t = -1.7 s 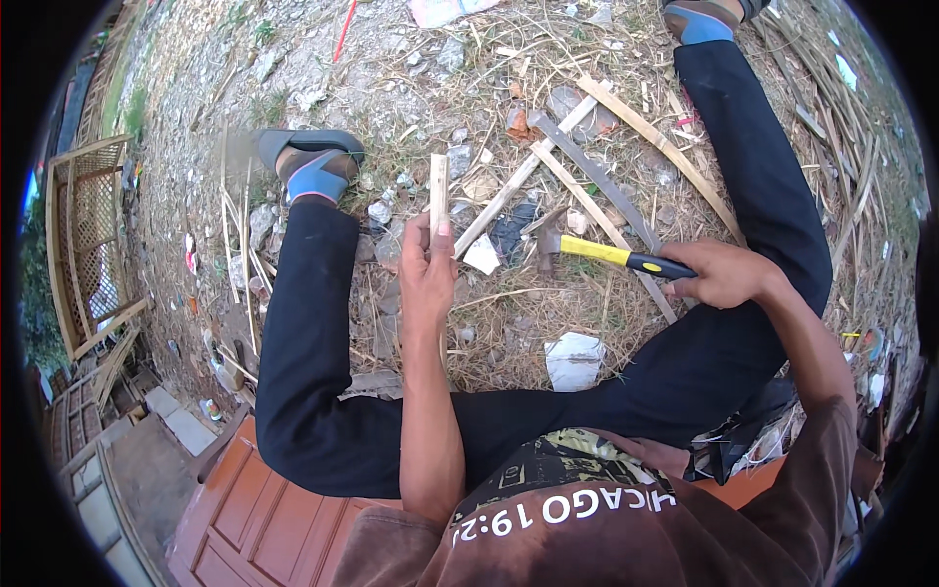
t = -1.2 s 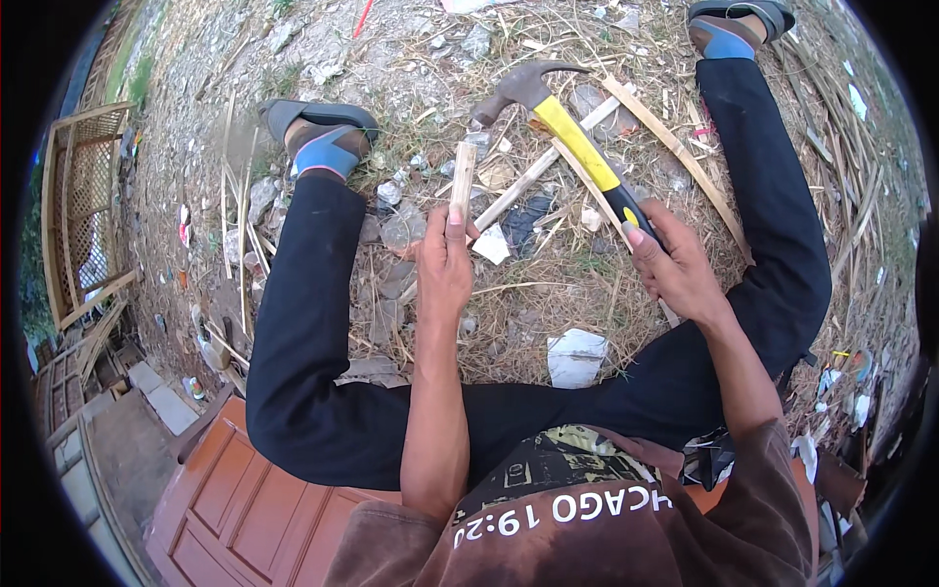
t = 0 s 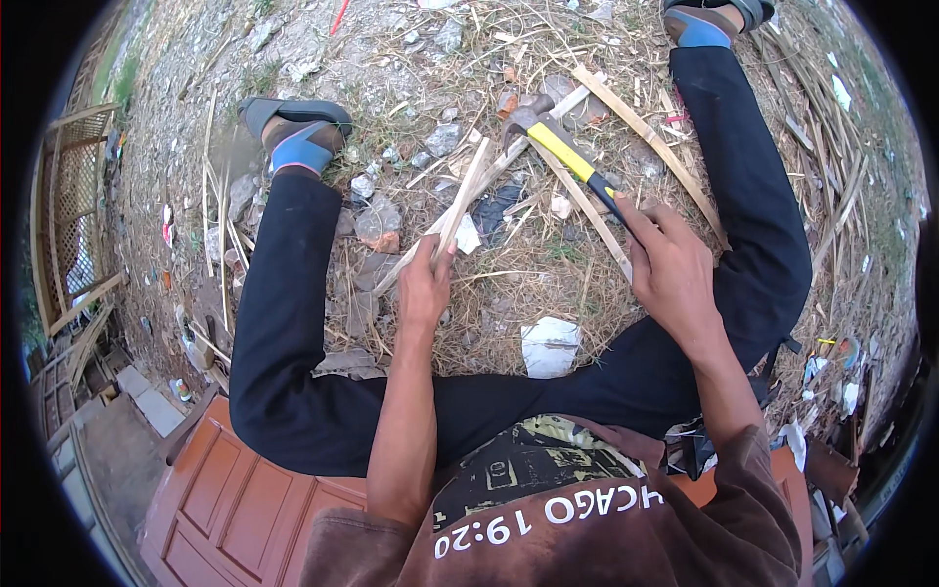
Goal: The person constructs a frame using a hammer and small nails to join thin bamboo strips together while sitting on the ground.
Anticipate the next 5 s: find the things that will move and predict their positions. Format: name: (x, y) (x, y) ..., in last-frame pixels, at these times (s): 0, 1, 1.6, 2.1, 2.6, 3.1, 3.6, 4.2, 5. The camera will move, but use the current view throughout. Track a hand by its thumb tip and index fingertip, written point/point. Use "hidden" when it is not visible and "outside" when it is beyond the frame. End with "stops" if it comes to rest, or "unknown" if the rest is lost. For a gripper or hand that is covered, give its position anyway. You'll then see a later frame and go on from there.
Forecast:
claw hammer with yellow and black handle: (575, 163) (548, 164) (472, 149) (466, 145) (469, 146) (463, 145) (460, 155) (458, 134) (515, 155)
pale bamboo strip: (445, 247) (445, 235) (411, 216) (399, 219) (400, 221) (403, 227) (400, 233) (395, 225) (428, 220)
left hand: (449, 249)/(439, 245) (452, 236)/(441, 232) (418, 207)/(407, 205) (411, 203)/(401, 205) (414, 204)/(402, 206) (414, 212)/(404, 212) (410, 214)/(404, 220) (394, 215)/(401, 226) (428, 214)/(432, 224)
right hand: (640, 244)/(622, 196) (597, 255)/(582, 208) (493, 232)/(496, 197) (488, 216)/(487, 181) (488, 210)/(493, 184) (488, 203)/(484, 184) (488, 212)/(486, 184) (472, 204)/(481, 166) (546, 182)/(543, 206)

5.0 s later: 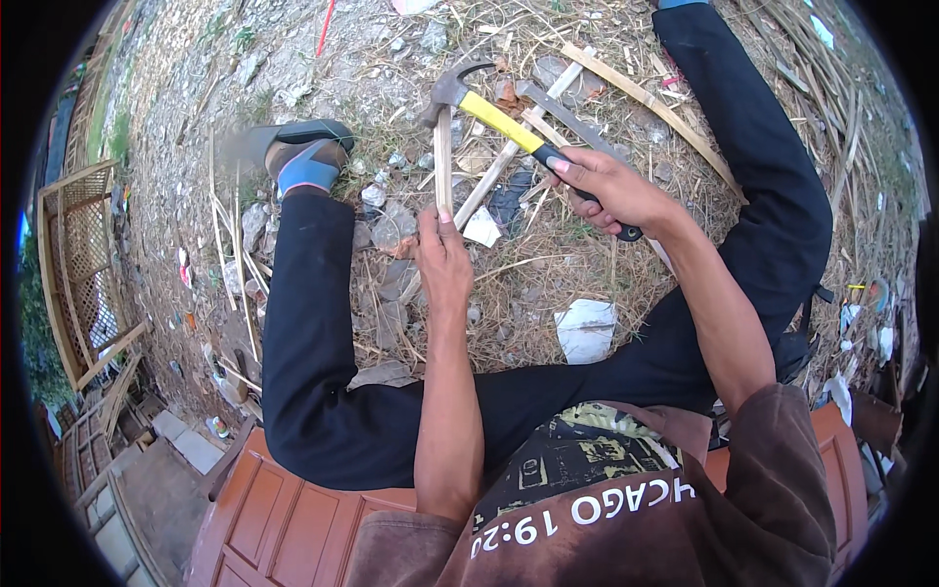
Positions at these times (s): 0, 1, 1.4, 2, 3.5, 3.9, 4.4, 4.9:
claw hammer with yellow and black handle: (522, 136) (581, 133) (563, 190) (645, 109) (551, 205) (561, 182) (569, 175) (555, 197)
pale bamboo strip: (445, 217) (454, 239) (449, 256) (451, 253) (468, 259) stops
left hand: (444, 211)/(449, 221) (444, 246)/(454, 255) (442, 259)/(455, 269) (446, 256)/(451, 273) (457, 251)/(463, 263) stops
right hand: (557, 159)/(558, 184) (628, 178)/(624, 206) (616, 209)/(623, 235) (659, 166)/(651, 204) (584, 216)/(605, 243) (596, 199)/(614, 233) (593, 205)/(605, 238) (590, 230)/(609, 227)

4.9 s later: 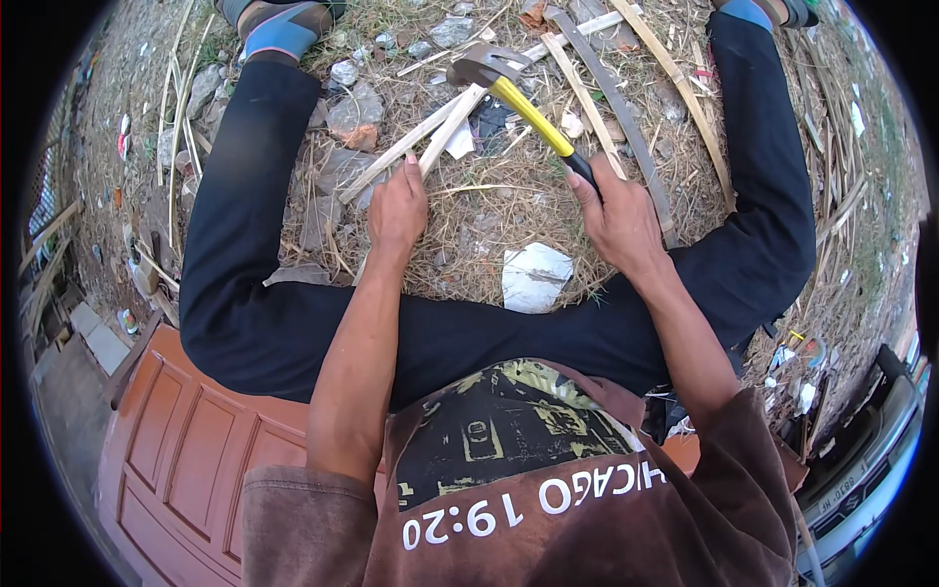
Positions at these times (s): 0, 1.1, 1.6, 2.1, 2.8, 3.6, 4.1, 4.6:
claw hammer with yellow and black handle: (547, 131) (522, 64) (561, 36) (531, 80) (563, 79) (551, 99) (637, 53) (559, 88)
pale bamboo strip: (421, 170) (408, 121) (409, 118) (410, 124) (411, 120) (396, 141) (386, 146) (401, 124)
left hand: (410, 160)/(413, 179) (399, 103)/(402, 134) (400, 101)/(405, 133) (398, 99)/(401, 136) (408, 118)/(398, 139) (388, 124)/(384, 149) (374, 132)/(374, 175) (400, 126)/(382, 174)
right hand: (575, 176)/(593, 180) (553, 98)/(572, 105) (566, 92)/(586, 104) (561, 112)/(584, 114) (591, 132)/(595, 140) (579, 146)/(599, 135) (619, 96)/(632, 114) (550, 148)/(559, 163)

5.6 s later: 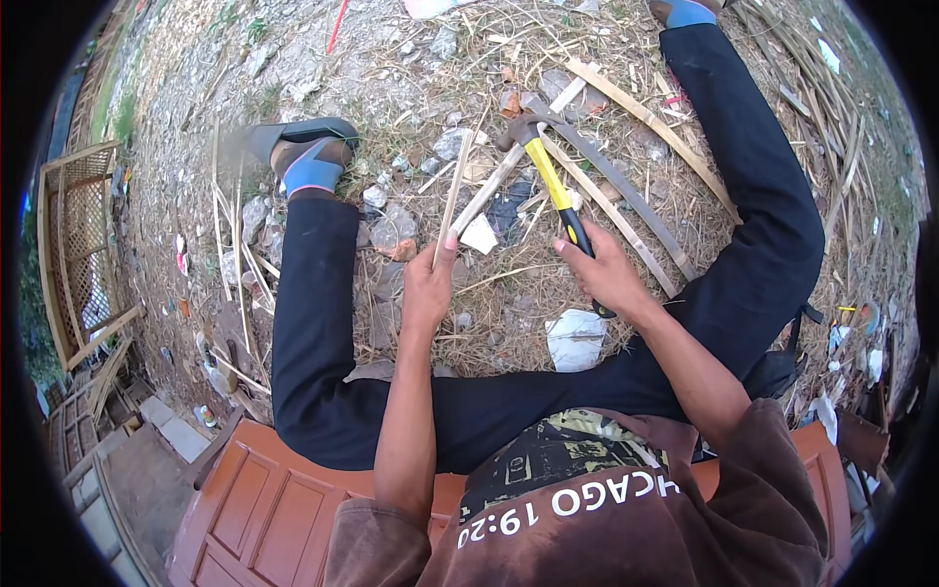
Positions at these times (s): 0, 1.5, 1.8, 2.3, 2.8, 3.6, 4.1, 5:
claw hammer with yellow and black handle: (555, 186) (521, 139) (513, 135) (638, 135) (636, 206) (516, 173) (603, 134) (563, 183)
pale bamboo strip: (442, 244) (423, 167) (413, 178) (417, 194) (438, 201) (432, 216) (404, 206) (449, 207)
left hand: (451, 235)/(448, 267) (401, 149)/(433, 202) (393, 154)/(424, 204) (401, 176)/(430, 222) (416, 187)/(439, 231) (411, 212)/(434, 251) (401, 204)/(420, 230) (453, 210)/(442, 228)
right hand: (556, 245)/(571, 255) (528, 191)/(535, 190) (528, 172)/(550, 174) (575, 187)/(581, 186) (562, 203)/(570, 205) (551, 203)/(559, 205) (596, 185)/(597, 197) (611, 218)/(609, 205)

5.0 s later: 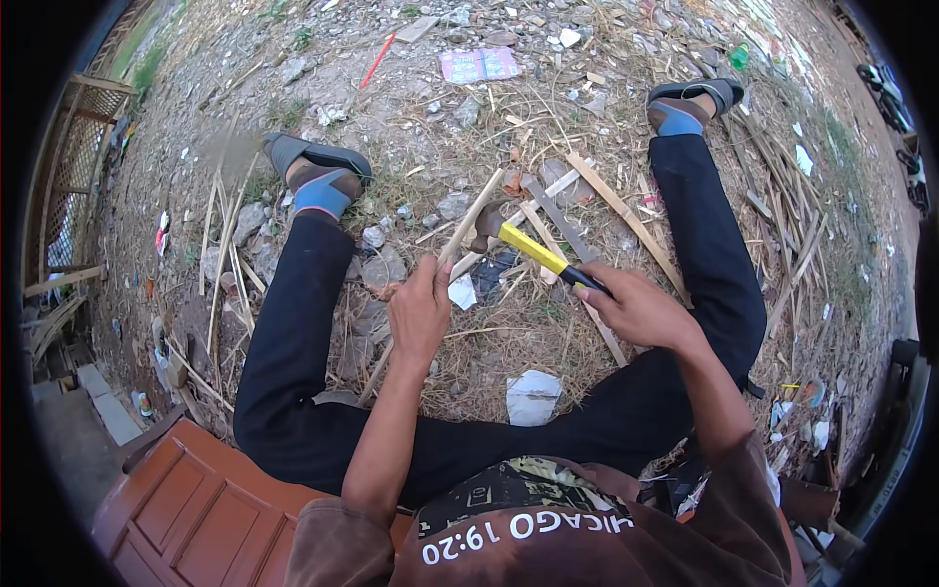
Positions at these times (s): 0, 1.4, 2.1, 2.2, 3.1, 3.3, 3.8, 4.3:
claw hammer with yellow and black handle: (546, 258) (552, 273) (563, 275) (568, 280) (585, 291) (594, 293) (596, 305) (612, 305)
pale bamboo strip: (442, 261) (436, 292) (435, 304) (437, 305) (458, 333) stops
left hand: (445, 265)/(432, 279) (436, 295)/(420, 304) (440, 305)/(422, 311) (441, 307)/(423, 312) (464, 336)/(446, 344) (467, 343)/(450, 350) stops
right hand: (581, 292)/(580, 282) (589, 268)/(604, 278) (605, 268)/(606, 267) (612, 269)/(594, 257) (695, 214)/(675, 237) (708, 212)/(690, 236) (705, 221)/(688, 248) (713, 202)/(683, 235)

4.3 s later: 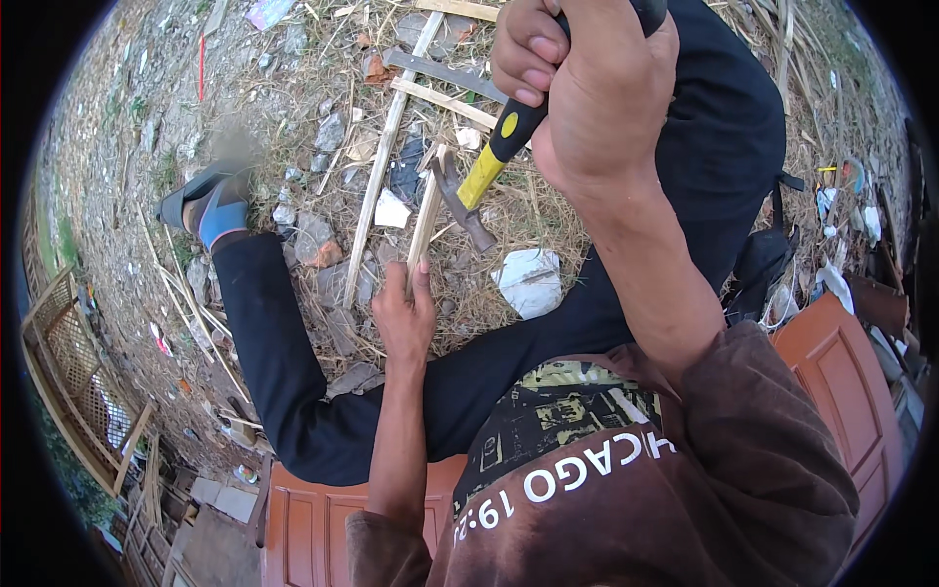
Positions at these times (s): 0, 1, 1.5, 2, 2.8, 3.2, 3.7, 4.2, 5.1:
claw hammer with yellow and black handle: (490, 164) (491, 140) (464, 154) (440, 168) (446, 134) (490, 94) (435, 172) (440, 166) (445, 174)
pale bamboo strip: (414, 263) (418, 268) (404, 264) (386, 260) (398, 267) (389, 264) (393, 263) (399, 265) (408, 261)
left hand: (422, 263)/(413, 281) (429, 268)/(422, 285) (414, 266)/(405, 283) (391, 257)/(386, 279) (408, 268)/(402, 287) (399, 261)/(396, 286) (399, 260)/(397, 284) (405, 261)/(401, 278) (412, 261)/(409, 282)

